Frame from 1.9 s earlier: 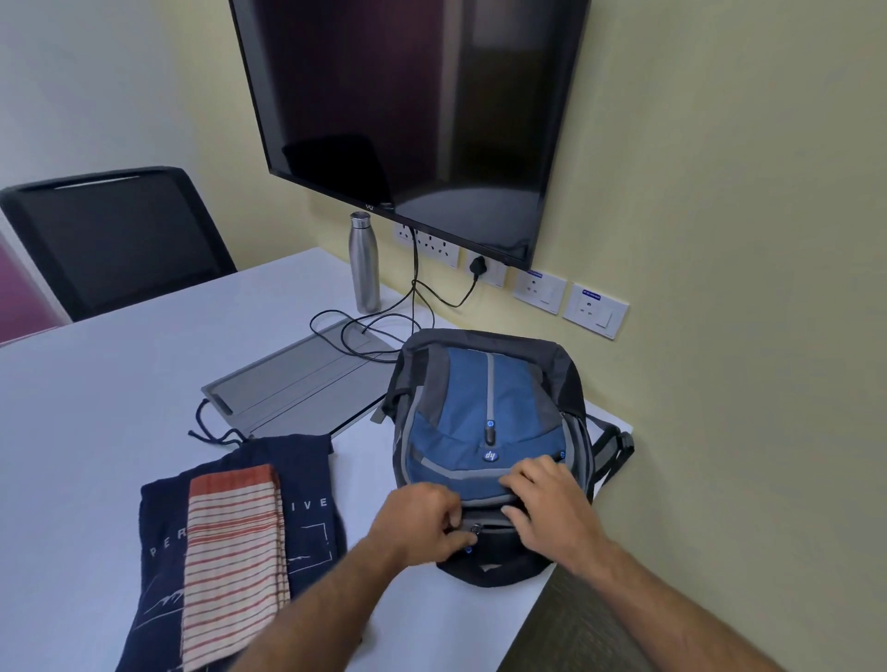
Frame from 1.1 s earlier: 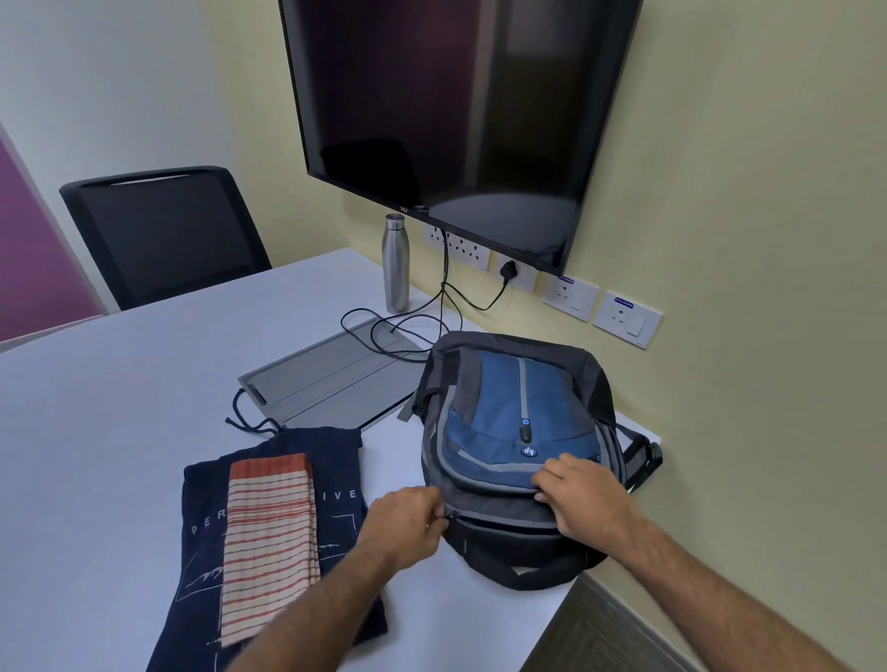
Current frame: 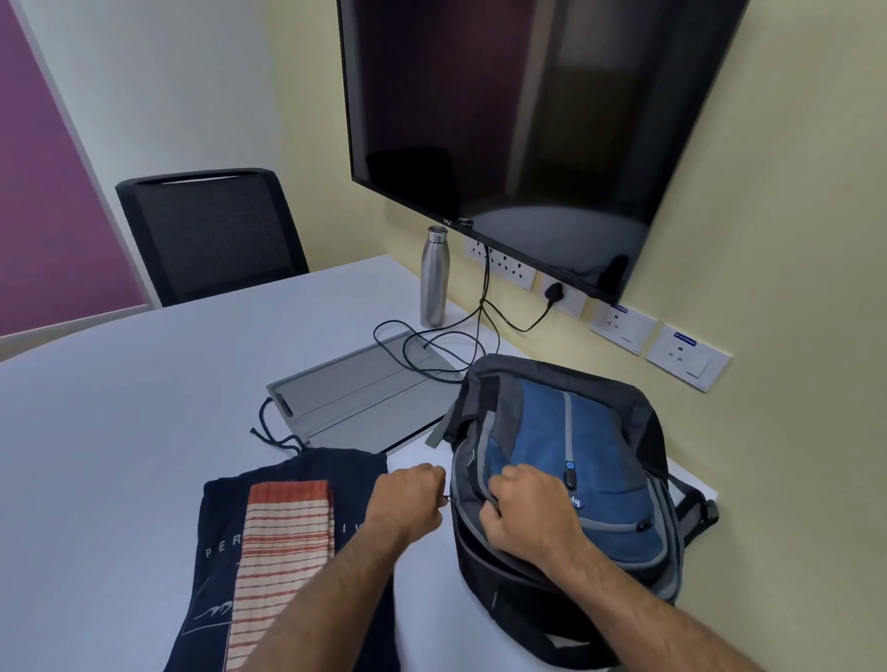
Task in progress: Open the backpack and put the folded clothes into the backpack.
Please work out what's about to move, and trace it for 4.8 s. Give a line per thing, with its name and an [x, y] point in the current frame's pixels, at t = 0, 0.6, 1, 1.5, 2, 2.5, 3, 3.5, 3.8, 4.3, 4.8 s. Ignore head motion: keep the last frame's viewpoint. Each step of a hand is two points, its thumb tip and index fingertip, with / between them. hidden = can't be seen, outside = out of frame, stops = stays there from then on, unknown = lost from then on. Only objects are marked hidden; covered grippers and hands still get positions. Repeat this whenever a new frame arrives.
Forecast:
blue and black backpack: [565, 492] [565, 484] [565, 486] [540, 469] stops
folded clothes (navy hoodie and striped towel): [288, 561] [288, 561] [288, 561] [288, 561] [295, 579] [270, 578] [228, 567] [226, 570] [231, 565] [233, 564] [237, 575]
left hand: [440, 492]/[435, 490] [443, 429]/[447, 418] [447, 445]/[441, 432] [329, 492]/[312, 472] [339, 612]/[269, 529] [253, 649]/[276, 522] [190, 590]/[244, 528] [237, 557]/[229, 518] [233, 558]/[229, 508] [226, 558]/[228, 511] [200, 555]/[222, 521]
right hand: [498, 526]/[510, 519] [505, 514]/[521, 515] [491, 528]/[510, 520] [369, 527]/[389, 498] [287, 527]/[321, 452] [278, 533]/[337, 486] [233, 663]/[290, 630] [294, 665]/[241, 560] [277, 626]/[243, 558] [257, 575]/[239, 555] [269, 622]/[241, 585]

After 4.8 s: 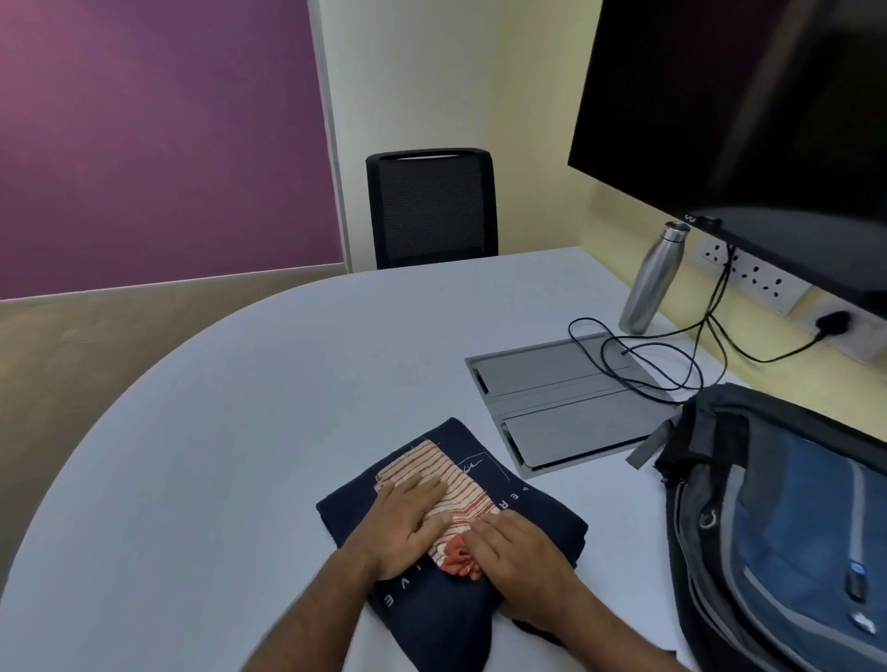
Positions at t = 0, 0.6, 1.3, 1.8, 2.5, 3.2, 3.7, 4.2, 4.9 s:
blue and black backpack: [793, 533] [793, 533] [793, 533] [822, 582] [814, 579] [827, 567] [853, 600] [859, 604] [853, 609]
folded clothes (navy hoodie and striped towel): [450, 533] [703, 585] outside outside outside outside outside outside outside
left hand: [447, 511]/[447, 480] [583, 454]/[582, 442] [879, 671]/[867, 589] outside outside outside outside outside outside
right hand: [488, 595]/[466, 549] [725, 605]/[718, 551] outside outside outside outside outside [886, 651]/[881, 576] outside

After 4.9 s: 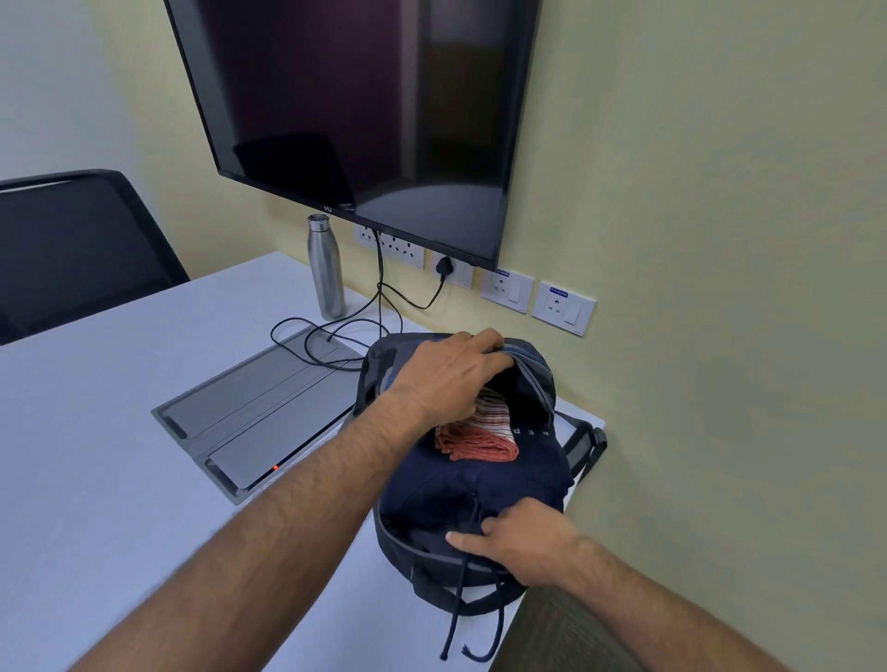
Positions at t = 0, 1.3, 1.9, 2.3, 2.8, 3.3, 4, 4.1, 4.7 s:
blue and black backpack: [464, 464] [466, 472] [465, 469] [462, 466] [466, 467] [462, 456] [461, 439] stops
left hand: [467, 378]/[507, 352] [460, 391]/[500, 361] [452, 393]/[489, 364] [451, 392]/[488, 363] [464, 440]/[497, 421] [435, 484]/[452, 476] [361, 444]/[361, 424] [366, 439]/[371, 426] [359, 447]/[363, 435]
right hand: [500, 548]/[459, 531] [513, 507]/[579, 475] [548, 543]/[526, 514] [566, 524]/[539, 469] [599, 495]/[578, 464] [482, 396]/[485, 384] [417, 419]/[441, 378] [418, 422]/[442, 380] [412, 428]/[440, 383]

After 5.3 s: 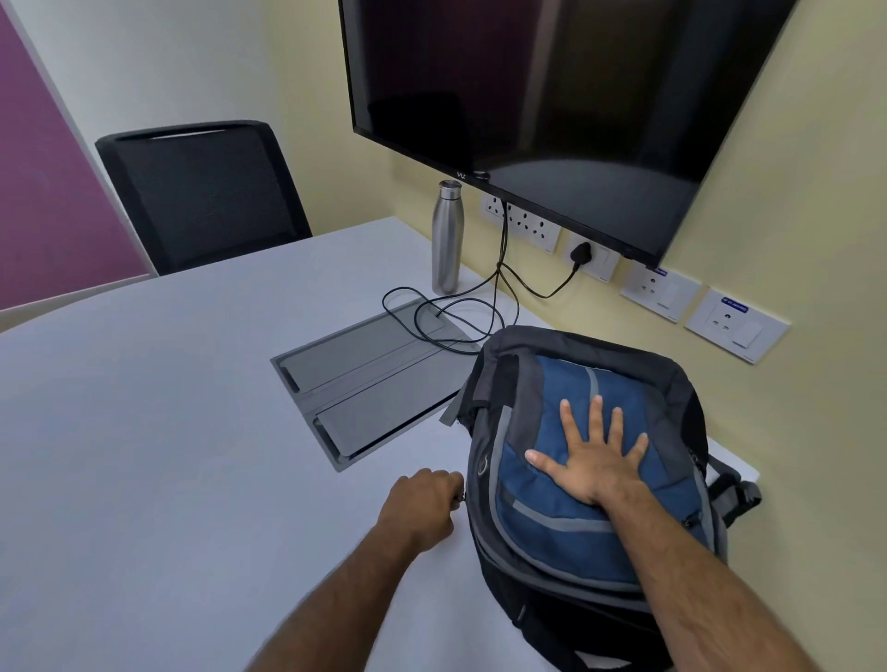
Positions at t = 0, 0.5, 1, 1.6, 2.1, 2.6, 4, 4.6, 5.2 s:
blue and black backpack: [589, 478] [598, 500] [604, 517] [603, 516] [603, 522] [607, 525] [648, 528] [636, 520] [630, 522]
left hand: [441, 503]/[453, 494] [453, 578]/[466, 565] [477, 609]/[474, 608] [487, 559]/[483, 592] [478, 568]/[475, 591] [479, 559]/[469, 576] [718, 657]/[702, 630] [703, 654]/[705, 645] [701, 662]/[697, 646]
right hand: [526, 451]/[565, 404] [525, 461]/[567, 421] [511, 597]/[496, 548] [503, 632]/[496, 624] outside outside [771, 653]/[786, 662] [757, 543]/[771, 537] [731, 482]/[732, 483]

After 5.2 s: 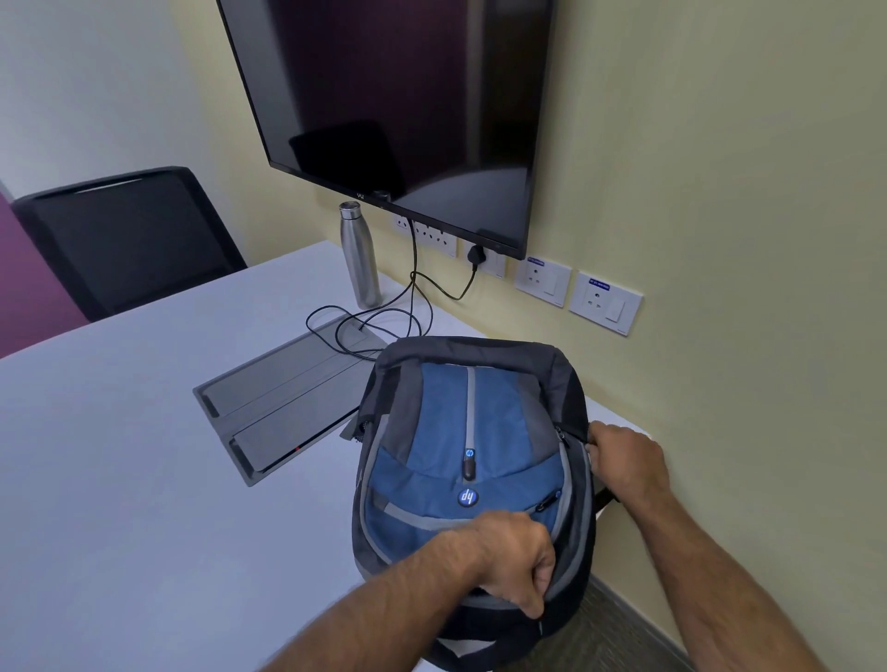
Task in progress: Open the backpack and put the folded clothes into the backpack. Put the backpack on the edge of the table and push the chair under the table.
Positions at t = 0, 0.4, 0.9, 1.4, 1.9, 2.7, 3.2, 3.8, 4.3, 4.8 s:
blue and black backpack: [474, 488] [470, 492] [467, 494] [447, 455] [479, 404] [510, 392] [594, 348] [602, 350] [609, 345] [601, 339]
left hand: [535, 604]/[535, 591] [528, 543]/[515, 529] [373, 514]/[382, 507] [299, 407]/[361, 419] [365, 313]/[388, 302] [430, 350]/[425, 348] [525, 281]/[520, 274] [550, 283]/[532, 266] [551, 324]/[522, 279] [551, 486]/[516, 378]
right hand: [595, 444]/[598, 445] [609, 527]/[587, 474] [575, 611]/[573, 518] [565, 497]/[563, 442] [594, 352]/[623, 383] [571, 427]/[622, 389] [651, 367]/[702, 337] [670, 353]/[726, 335] [652, 366]/[749, 333] [600, 509]/[718, 455]

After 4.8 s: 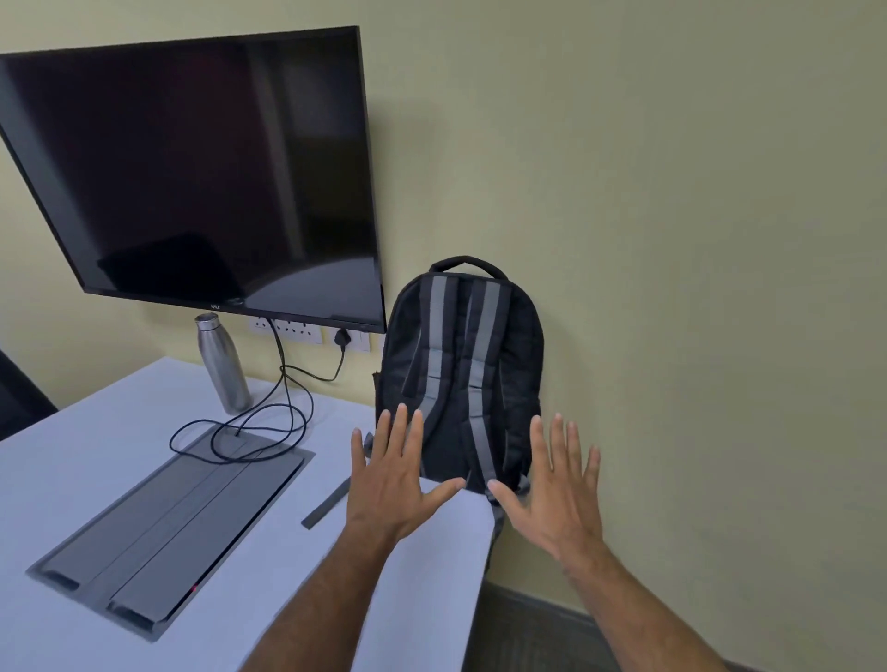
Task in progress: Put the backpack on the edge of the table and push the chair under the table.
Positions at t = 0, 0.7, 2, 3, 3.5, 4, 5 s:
left hand: [460, 476]/[414, 415] outside/[571, 619] unknown
right hand: [493, 479]/[543, 418] outside unknown

